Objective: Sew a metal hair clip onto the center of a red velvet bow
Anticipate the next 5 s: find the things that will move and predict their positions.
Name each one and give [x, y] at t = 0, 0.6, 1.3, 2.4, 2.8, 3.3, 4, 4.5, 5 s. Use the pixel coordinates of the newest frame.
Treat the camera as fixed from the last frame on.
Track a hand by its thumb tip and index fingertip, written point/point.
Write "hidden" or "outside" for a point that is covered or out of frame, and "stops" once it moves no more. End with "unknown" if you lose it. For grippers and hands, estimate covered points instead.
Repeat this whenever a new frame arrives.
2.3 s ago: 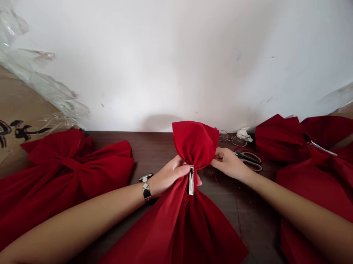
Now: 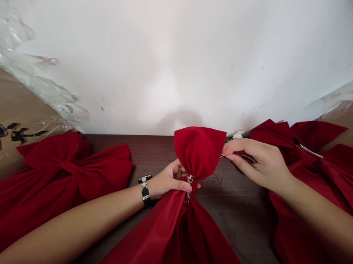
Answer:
red velvet bow: [189, 194] [187, 193] [188, 197] [186, 205] [185, 204] [185, 203] [190, 201] stops
silver metal hair clip: [189, 188] [189, 185] [191, 189] [190, 202] [188, 202] [185, 202] [190, 196] stops
left hand: [193, 191]/[195, 167] [192, 185]/[197, 161] [197, 190]/[199, 172] [197, 174]/[194, 168] [197, 173]/[198, 185] [199, 175]/[201, 173] [196, 204]/[201, 197] stops
right hand: [228, 154]/[225, 158] [228, 157]/[228, 160] [204, 165]/[207, 166] [208, 181]/[206, 189] [200, 183]/[207, 190] [196, 186]/[196, 191] [202, 182]/[201, 185] [205, 181]/[201, 183] [203, 183]/[203, 188]

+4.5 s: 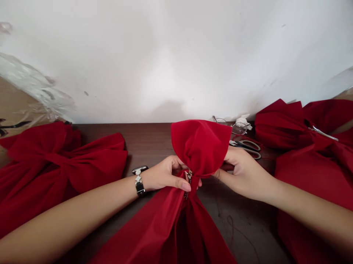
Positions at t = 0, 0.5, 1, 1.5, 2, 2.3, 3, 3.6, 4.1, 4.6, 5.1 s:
left hand: [195, 192]/[200, 186] [195, 193]/[201, 186] [195, 195]/[201, 183] [195, 196]/[203, 183] [194, 193]/[203, 181] [194, 194]/[205, 184] [197, 190]/[203, 181] [197, 194]/[200, 181] [196, 193]/[202, 178] [197, 193]/[199, 178] [198, 185]/[197, 171]
right hand: [203, 170]/[199, 172] [202, 172]/[201, 178] [198, 175]/[203, 181] [197, 176]/[202, 179] [200, 174]/[205, 176] [200, 177]/[203, 180] [205, 168]/[205, 175] [203, 172]/[203, 176] [197, 172]/[203, 175] [201, 170]/[204, 177] [209, 165]/[209, 175]

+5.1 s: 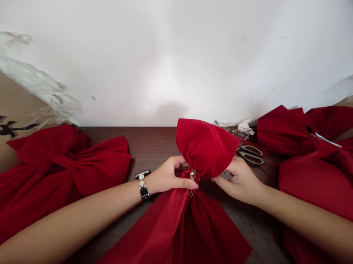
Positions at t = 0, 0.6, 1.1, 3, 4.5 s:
red velvet bow: [191, 191] [190, 186] [186, 181] [179, 181] [181, 181]
silver metal hair clip: [192, 183] [192, 177] [189, 169] [180, 166] [182, 166]
left hand: [201, 190]/[200, 175] [200, 179]/[194, 170] [197, 167]/[191, 161] [178, 145]/[188, 153] [182, 151]/[193, 150]
right hand: [212, 169]/[212, 179] [207, 164]/[207, 167] [208, 170]/[196, 166] unknown

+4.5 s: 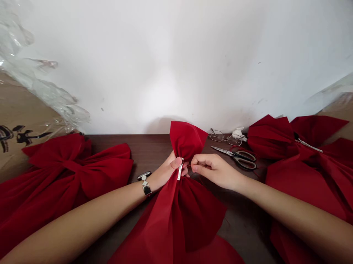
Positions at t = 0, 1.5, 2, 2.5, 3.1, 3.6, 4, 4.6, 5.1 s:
red velvet bow: [179, 183] [173, 168] stops
silver metal hair clip: [180, 169] [174, 154] stops
left hand: [180, 156]/[190, 155] [175, 139]/[179, 147] [174, 136]/[178, 149] [174, 137]/[179, 149] stops
right hand: [190, 168]/[194, 175] [193, 150]/[203, 153] [205, 154]/[211, 157] [193, 154]/[201, 157] [204, 148]/[210, 152] [218, 143]/[221, 142] [182, 166]/[176, 159] [201, 164]/[202, 168] [215, 149]/[221, 148]

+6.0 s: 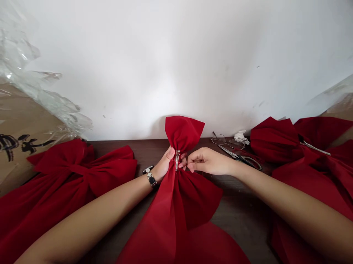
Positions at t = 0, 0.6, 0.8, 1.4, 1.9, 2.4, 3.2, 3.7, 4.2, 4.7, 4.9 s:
red velvet bow: [176, 176] [176, 176] [177, 176] [177, 177] [176, 177] [175, 177] [177, 177] [183, 176] stops
silver metal hair clip: [177, 160] [177, 160] [177, 160] [178, 160] [176, 160] [175, 160] [177, 161] [184, 163] [187, 165] stops
sewing needle with red thread: hidden hidden hidden hidden hidden hidden [258, 175] [195, 156] [192, 157] hidden hidden
left hand: [174, 147]/[184, 152] [172, 147]/[182, 154] [174, 147]/[183, 152] [173, 148]/[185, 150] [174, 147]/[180, 154] [174, 146]/[180, 156] [183, 161]/[186, 156] [190, 160]/[189, 149] [193, 165]/[191, 149] [190, 163]/[189, 156] [190, 163]/[189, 156]
right hand: [188, 168]/[193, 173] [204, 154]/[208, 154] [199, 154]/[201, 151] [183, 172]/[189, 179] [209, 163]/[216, 166] [219, 159]/[227, 161] [255, 173]/[271, 177] [196, 158]/[200, 161] [189, 161]/[193, 167] [195, 165]/[198, 170] [197, 168]/[202, 172]

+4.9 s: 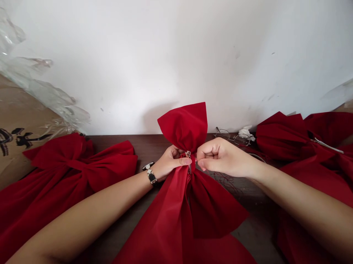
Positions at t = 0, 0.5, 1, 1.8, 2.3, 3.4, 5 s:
sewing needle with red thread: hidden hidden hidden [196, 151] [195, 154] [193, 156] [186, 161]
left hand: [193, 160]/[192, 152] [193, 162]/[193, 152] [194, 162]/[199, 158] [191, 158]/[189, 155] [191, 160]/[189, 160] [192, 163]/[188, 158] unknown
right hand: [201, 165]/[206, 170] [203, 141]/[210, 142] [204, 133]/[211, 138] [204, 150]/[206, 153] [203, 156]/[204, 161] [202, 161]/[204, 166] [194, 165]/[196, 172]

